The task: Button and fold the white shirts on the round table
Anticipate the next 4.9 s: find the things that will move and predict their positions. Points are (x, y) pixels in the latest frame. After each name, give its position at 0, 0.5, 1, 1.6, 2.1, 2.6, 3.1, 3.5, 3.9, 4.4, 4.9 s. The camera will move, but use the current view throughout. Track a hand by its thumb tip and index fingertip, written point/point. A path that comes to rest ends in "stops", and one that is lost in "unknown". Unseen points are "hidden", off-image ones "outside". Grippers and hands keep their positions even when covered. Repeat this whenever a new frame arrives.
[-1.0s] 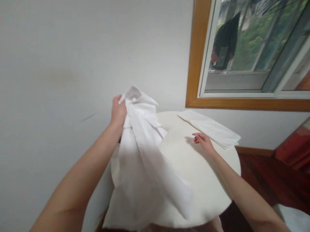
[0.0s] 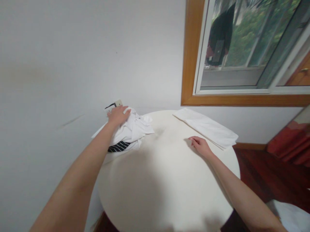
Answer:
white button-up shirt: (128, 127) (122, 129) stops
white button-up shirt: (207, 128) (208, 128) (207, 126) (182, 143) (178, 147) (179, 154) (181, 182) (184, 183) (180, 181) (179, 184) (179, 203)
left hand: (130, 112)/(127, 109) (148, 125)/(149, 118) (161, 142)/(164, 138) (162, 144)/(163, 137) (162, 145)/(158, 138) (162, 152)/(161, 154) (168, 161)/(172, 150) (166, 147)/(166, 148) (157, 128)/(158, 130) (171, 146)/(173, 140) (164, 158)/(164, 160)
right hand: (192, 139)/(189, 139) (193, 128)/(194, 121) (195, 122)/(192, 119) (188, 156)/(184, 156) (187, 142)/(191, 137) (196, 174)/(194, 169) (208, 170)/(198, 162) (206, 147)/(205, 148) (201, 127)/(201, 129) (181, 150)/(178, 144) (192, 168)/(198, 168)

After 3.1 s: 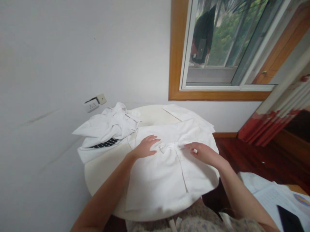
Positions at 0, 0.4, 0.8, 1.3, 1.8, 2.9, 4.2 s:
white button-up shirt: (170, 164) (173, 166) (169, 162) (169, 168) (169, 178) (169, 168) (168, 168)
left hand: (158, 151)/(161, 141) (155, 139)/(156, 140) (147, 120)/(147, 123) (160, 138)/(161, 132) (154, 148)/(154, 151) (157, 132)/(161, 127) (161, 130)/(162, 132)
right hand: (193, 154)/(185, 149) (191, 136)/(190, 137) (187, 118)/(186, 120) (170, 140)/(167, 136) (180, 153)/(185, 153) (167, 130)/(164, 125) (165, 128)/(165, 128)

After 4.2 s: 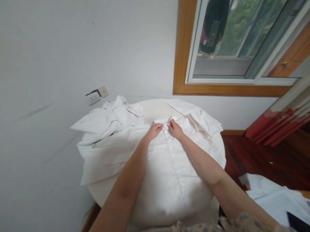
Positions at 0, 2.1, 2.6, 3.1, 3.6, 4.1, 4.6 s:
left hand: (163, 126)/(165, 128) (165, 144)/(166, 138) (166, 143)/(165, 140) (166, 142)/(167, 139) (168, 142)/(169, 141) (169, 143)/(169, 140) (166, 143)/(168, 139)

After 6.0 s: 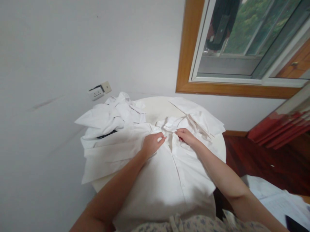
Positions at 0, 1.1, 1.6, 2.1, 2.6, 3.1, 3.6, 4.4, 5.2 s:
white button-up shirt: (170, 169) (167, 176) (166, 164) (166, 174) (168, 177) (168, 168) (168, 167) (167, 165) (166, 165)
left hand: (166, 138)/(164, 139) (195, 153)/(196, 145) (224, 180)/(220, 162) unknown
right hand: (174, 133)/(179, 137) (177, 106)/(177, 107) (189, 95)/(189, 96) (142, 139)/(139, 138) (132, 167)/(123, 162) (164, 131)/(162, 124) (168, 133)/(168, 135) (169, 130)/(167, 133) (167, 134)/(163, 131)

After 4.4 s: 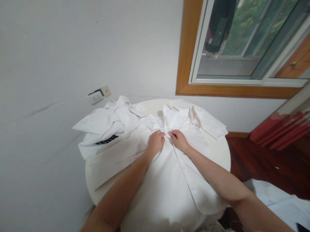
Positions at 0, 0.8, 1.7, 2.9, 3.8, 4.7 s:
left hand: (162, 137)/(166, 136) (165, 135)/(165, 139) (166, 137)/(165, 141) (166, 137)/(165, 141) (164, 130)/(167, 127) (166, 143)/(168, 144)
right hand: (170, 134)/(169, 137) (168, 138)/(165, 134) (169, 139)/(165, 137) (168, 139)/(167, 138) (174, 119)/(173, 115) (172, 148)/(171, 147)

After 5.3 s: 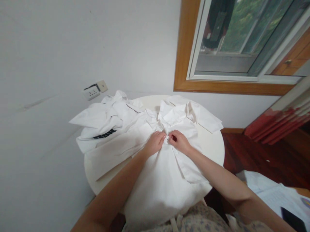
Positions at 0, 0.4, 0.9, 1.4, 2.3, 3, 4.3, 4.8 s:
left hand: (165, 137)/(166, 140) (165, 136)/(166, 138) (165, 136)/(167, 139) (167, 138)/(167, 137) (166, 137)/(167, 138) (166, 139)/(167, 141) (160, 131)/(162, 128) (170, 137)/(171, 134)
right hand: (170, 139)/(170, 139) (170, 139)/(170, 139) (171, 138)/(169, 137) (171, 138)/(167, 137) (168, 140)/(167, 140) (170, 141)/(167, 142) (176, 125)/(172, 121) (175, 121)/(171, 119)

